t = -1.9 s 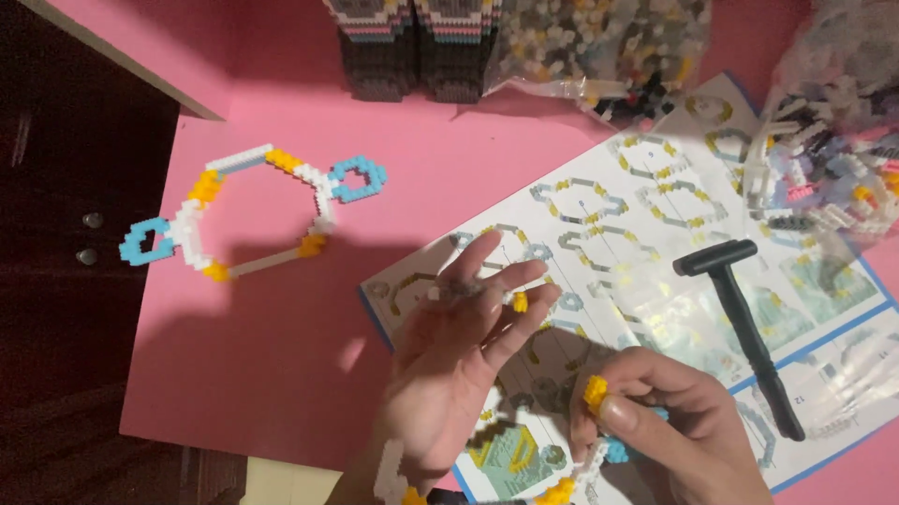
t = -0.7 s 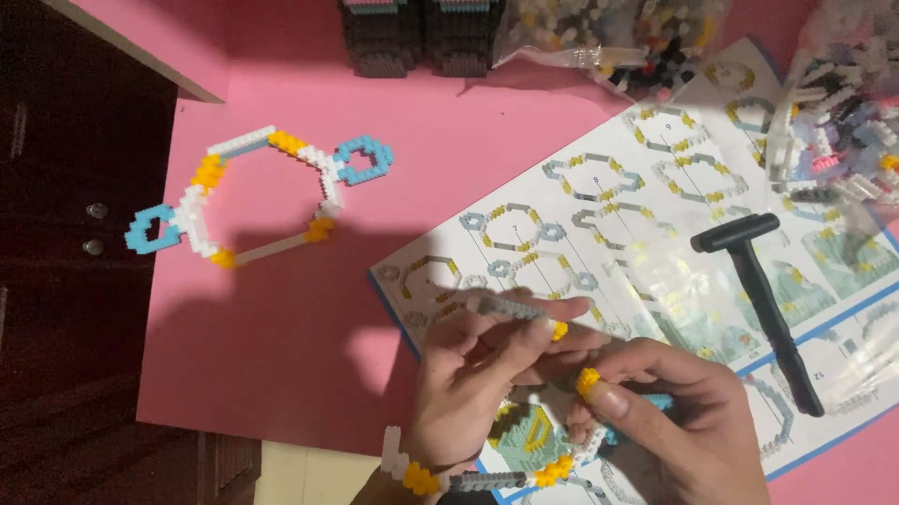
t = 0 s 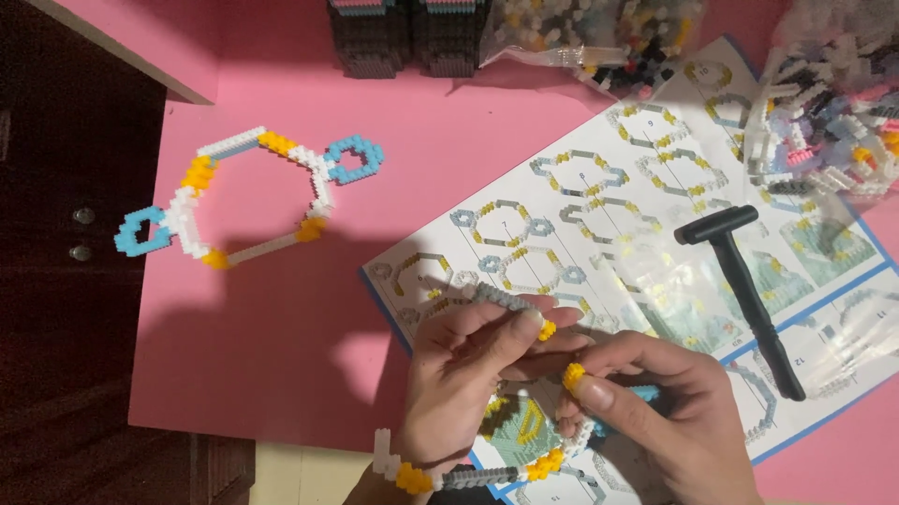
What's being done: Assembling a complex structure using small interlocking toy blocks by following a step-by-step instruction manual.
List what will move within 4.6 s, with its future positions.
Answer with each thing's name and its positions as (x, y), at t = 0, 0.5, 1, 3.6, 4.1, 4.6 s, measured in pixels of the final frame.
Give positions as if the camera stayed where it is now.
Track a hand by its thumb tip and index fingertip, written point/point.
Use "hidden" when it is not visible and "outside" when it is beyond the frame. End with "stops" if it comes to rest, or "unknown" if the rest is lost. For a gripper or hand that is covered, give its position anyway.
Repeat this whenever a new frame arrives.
short gray block segment with yellow tip: (507, 304) (508, 305) (518, 311) (370, 259) (345, 245) (378, 269)
partial block ring with gray bar and blue loop: (558, 452) (559, 456) (559, 456) (622, 342) stops
left hand: (535, 319)/(560, 323) (535, 319)/(556, 327) (546, 331)/(560, 332) (384, 256)/(397, 257) (368, 254)/(375, 251) (398, 276)/(408, 264)

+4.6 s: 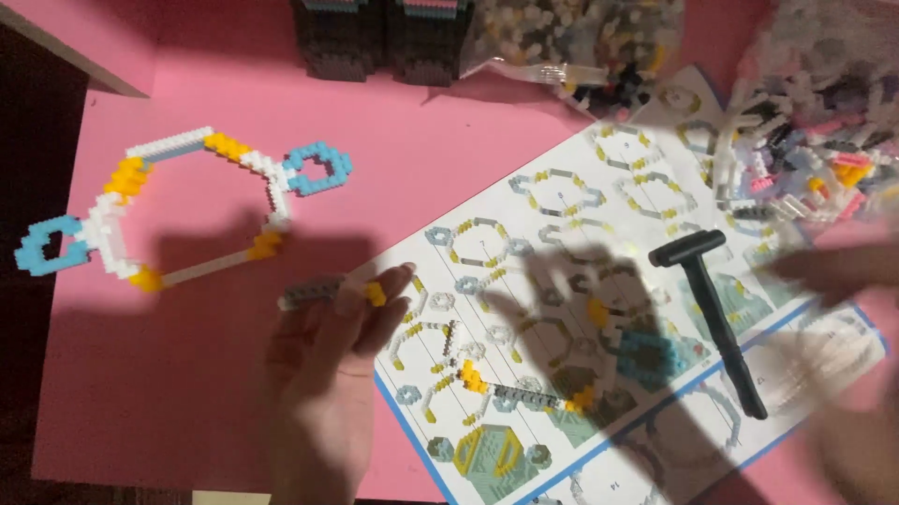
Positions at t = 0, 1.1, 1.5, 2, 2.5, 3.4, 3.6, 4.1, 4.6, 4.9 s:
short gray block segment with yellow tip: (329, 293) (382, 296) (401, 306) (425, 316) (448, 318) (457, 331) stops
partial block ring with gray bar and blue loop: (590, 389) (605, 429) (605, 455) (590, 460) (523, 439) (484, 437) (483, 438) (487, 446) stops
left hand: (351, 301)/(362, 288) (394, 300)/(415, 293) (416, 316)/(426, 304) (444, 327)/(454, 317) (458, 328)/(466, 338) (470, 343)/(475, 327) (470, 342)/(473, 327) (472, 343)/(473, 327) (471, 344)/(472, 331) (471, 343)/(477, 335)

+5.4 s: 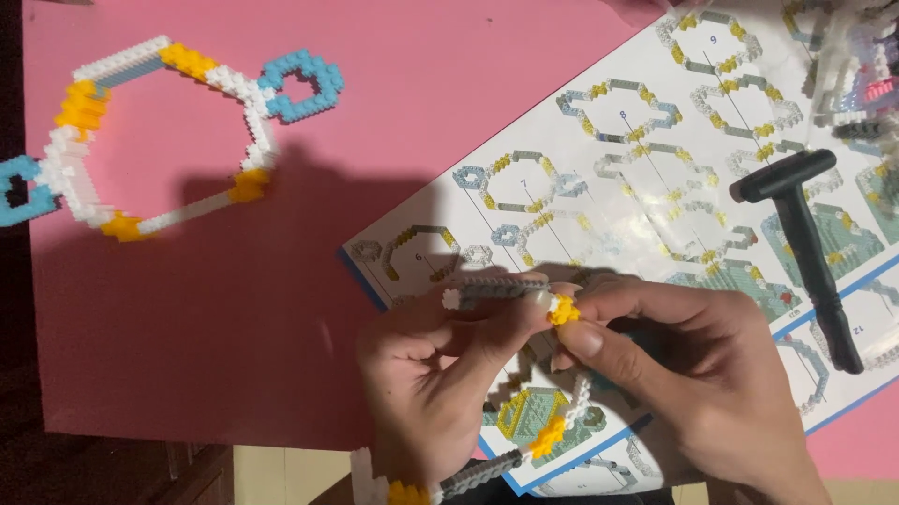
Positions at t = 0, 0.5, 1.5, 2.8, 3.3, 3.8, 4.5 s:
short gray block segment with yellow tip: (507, 290) (616, 267) (606, 242) hidden (618, 227) stops
partial block ring with gray bar and blue loop: (555, 431) (614, 393) (652, 372) hidden (681, 351) stops
left hand: (543, 309)/(549, 296) (367, 268)/(522, 284) (518, 333)/(491, 293) (536, 342)/(497, 244) (521, 332)/(497, 247) (479, 314)/(467, 244) (484, 316)/(470, 239)
right hand: (569, 337)/(560, 342) (667, 315)/(656, 321) (680, 291)/(692, 264) (632, 310)/(620, 252) outside outside outside

